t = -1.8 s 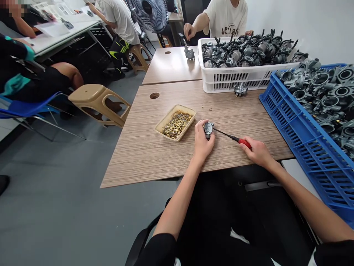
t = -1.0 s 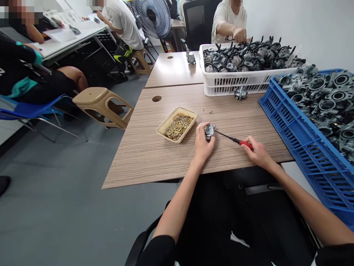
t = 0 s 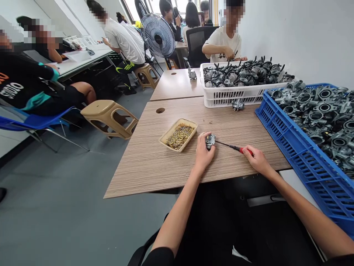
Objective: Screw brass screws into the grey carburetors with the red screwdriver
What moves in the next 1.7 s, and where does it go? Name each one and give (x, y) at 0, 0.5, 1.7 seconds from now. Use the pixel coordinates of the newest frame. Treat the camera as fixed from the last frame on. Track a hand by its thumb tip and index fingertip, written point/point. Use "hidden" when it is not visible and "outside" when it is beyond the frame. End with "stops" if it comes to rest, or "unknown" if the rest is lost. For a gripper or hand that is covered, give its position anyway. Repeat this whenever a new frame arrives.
grey metal carburetor: (210, 140) (209, 141) (211, 148)
red-handled screwdriver: (236, 148) (245, 140) (242, 136)
right hand: (242, 149)/(245, 156) (251, 141)/(252, 147) (201, 151)/(209, 144)

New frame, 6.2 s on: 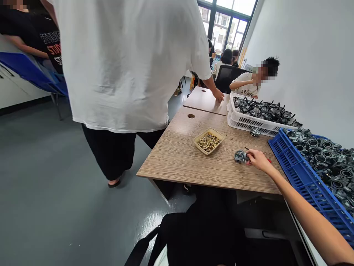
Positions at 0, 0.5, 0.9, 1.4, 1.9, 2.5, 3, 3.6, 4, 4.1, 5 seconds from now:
grey metal carburetor: (241, 157) (240, 159) (240, 160) (240, 159) (233, 160) (234, 158) (237, 159) (232, 157) (232, 160) (231, 158) (229, 157)
right hand: (247, 156)/(245, 157) (245, 159)/(243, 159) (255, 165)/(252, 164) (266, 171)/(262, 171) (264, 173)/(260, 174) (264, 174)/(260, 174) (265, 172)/(262, 173) (265, 173)/(263, 173) unknown

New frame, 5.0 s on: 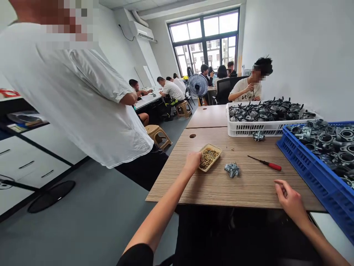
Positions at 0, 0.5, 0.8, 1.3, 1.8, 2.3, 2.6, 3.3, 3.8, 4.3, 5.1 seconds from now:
grey metal carburetor: (232, 169) (232, 169) (233, 171) (231, 170) (230, 171) (230, 171) (231, 171) (239, 166) (239, 166) (235, 166) (237, 171)
left hand: (198, 158)/(201, 159) (201, 157)/(204, 158) (228, 168)/(230, 168) (231, 172)/(233, 173) (230, 172)/(233, 173) (231, 173)/(233, 173) (233, 173)/(235, 173) (243, 165)/(242, 165) (241, 165)/(241, 165) (242, 167)/(237, 155) (244, 179)/(239, 163)
right hand: (276, 186)/(274, 184) (276, 187)/(273, 185) (275, 187)/(272, 185) (274, 186)/(271, 184) (273, 186)/(270, 184) (274, 186)/(270, 184) (275, 182)/(272, 178) (276, 169)/(275, 169) (274, 170)/(270, 167) (271, 172)/(266, 167) (275, 169)/(272, 171)

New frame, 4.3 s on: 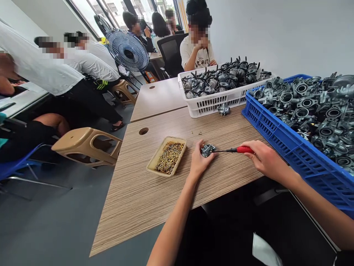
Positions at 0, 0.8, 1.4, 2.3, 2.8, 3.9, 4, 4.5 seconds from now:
left hand: (215, 152)/(206, 140) (220, 163)/(211, 147) (217, 156)/(210, 145) (214, 153)/(211, 141) (214, 155)/(212, 145) stops
right hand: (246, 152)/(240, 148) (249, 146)/(245, 147) (247, 146)/(245, 152) (243, 151)/(244, 145) (242, 153)/(245, 149) (244, 151)/(245, 148) (244, 151)/(247, 150) (242, 153)/(246, 152)

